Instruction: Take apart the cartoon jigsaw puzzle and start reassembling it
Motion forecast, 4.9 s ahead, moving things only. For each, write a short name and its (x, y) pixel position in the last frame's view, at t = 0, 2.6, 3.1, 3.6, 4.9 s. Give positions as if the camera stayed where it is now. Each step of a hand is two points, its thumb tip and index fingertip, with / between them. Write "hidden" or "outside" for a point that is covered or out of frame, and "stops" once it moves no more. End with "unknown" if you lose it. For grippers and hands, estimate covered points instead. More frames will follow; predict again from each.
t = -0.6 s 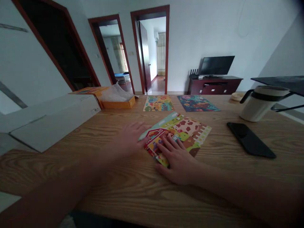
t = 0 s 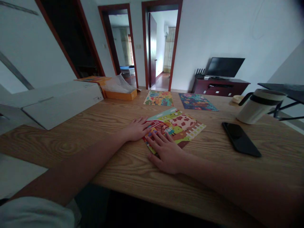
cartoon farm jigsaw puzzle: (174, 129) (164, 128) (165, 129) (165, 128) (162, 132)
left hand: (151, 129)/(152, 123) (143, 119)/(143, 116) (147, 121)/(149, 115) (145, 116)/(149, 111) (148, 142)/(155, 129)
right hand: (146, 158)/(146, 139) (194, 120)/(194, 121) (188, 121)/(188, 128) unknown

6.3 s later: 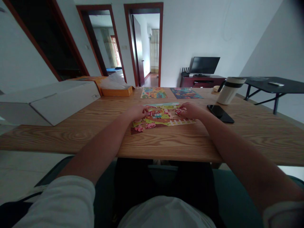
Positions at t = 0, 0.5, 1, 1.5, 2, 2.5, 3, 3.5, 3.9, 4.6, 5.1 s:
left hand: (148, 114)/(147, 114) (154, 126)/(146, 122) (153, 127)/(150, 117) (153, 126)/(153, 110) (152, 121)/(149, 115) (164, 112)/(160, 112) (162, 109)/(156, 109) (163, 112)/(160, 110) (165, 113)/(161, 114) (163, 112)/(160, 111) (137, 105)/(136, 107)
right hand: (178, 114)/(179, 112) (176, 126)/(177, 123) (179, 125)/(178, 120) (179, 124)/(178, 118) (173, 105)/(178, 106) (169, 98)/(175, 99) (168, 104)/(171, 101) (166, 109)/(169, 105) (163, 110)/(166, 108) (166, 107)/(168, 108) (184, 109)/(183, 109)

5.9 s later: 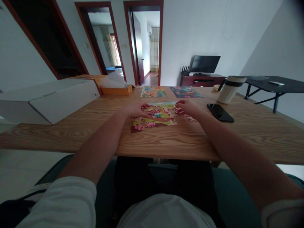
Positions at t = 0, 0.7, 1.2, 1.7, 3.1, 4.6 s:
left hand: (149, 118)/(149, 108) (150, 122)/(152, 113) (151, 122)/(153, 113) (153, 116)/(153, 110) (154, 124)/(156, 116) (155, 114)/(153, 111)
right hand: (175, 107)/(176, 107) (175, 107)/(175, 106) (167, 113)/(166, 111) (168, 110)/(167, 106) (164, 117)/(162, 113) (164, 130)/(159, 115)

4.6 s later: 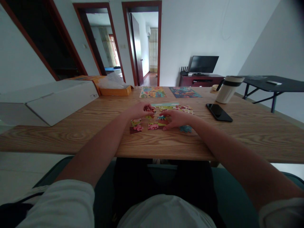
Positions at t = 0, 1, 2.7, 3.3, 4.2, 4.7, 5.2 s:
cartoon farm jigsaw puzzle: (160, 116) (161, 115) (164, 115) (163, 109) (164, 114) stops
left hand: (154, 115)/(152, 112) (154, 113)/(153, 111) (152, 107)/(152, 104) (150, 92)/(151, 90) (150, 106)/(152, 104) (147, 110)/(144, 110) (147, 108)/(143, 109)
right hand: (163, 131)/(158, 116) (167, 105)/(167, 100) unknown

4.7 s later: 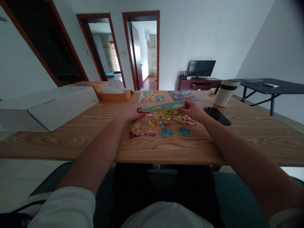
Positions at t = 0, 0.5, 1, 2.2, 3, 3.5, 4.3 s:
left hand: (146, 115)/(144, 114) (146, 113)/(143, 113) (146, 114)/(143, 113) (147, 112)/(144, 114) (146, 113)/(144, 115) (154, 117)/(153, 114) (156, 116)/(153, 117)
right hand: (179, 110)/(177, 108) (180, 108)/(178, 105) (180, 107)/(180, 105) (180, 108)/(180, 105) (179, 109)/(179, 105) (181, 105)/(181, 101) (176, 107)/(179, 106)

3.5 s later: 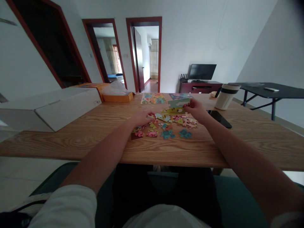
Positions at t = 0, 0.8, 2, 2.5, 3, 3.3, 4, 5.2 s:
cartoon farm jigsaw puzzle: (166, 121) (166, 121) (165, 120) (165, 120) (165, 122) (164, 123) (165, 126) (164, 128)
left hand: (156, 119)/(155, 116) (158, 118)/(155, 119) (156, 117)/(152, 118) (157, 117)/(153, 118) (160, 120)/(157, 120) (159, 119)/(155, 120) (152, 109)/(153, 109) (154, 120)/(151, 118)
right hand: (182, 108)/(182, 103) (178, 110)/(181, 108) (183, 104)/(185, 104) (176, 111)/(175, 109) (171, 116)/(171, 114) (173, 113)/(175, 110) (187, 115)/(187, 113) (180, 117)/(177, 115)

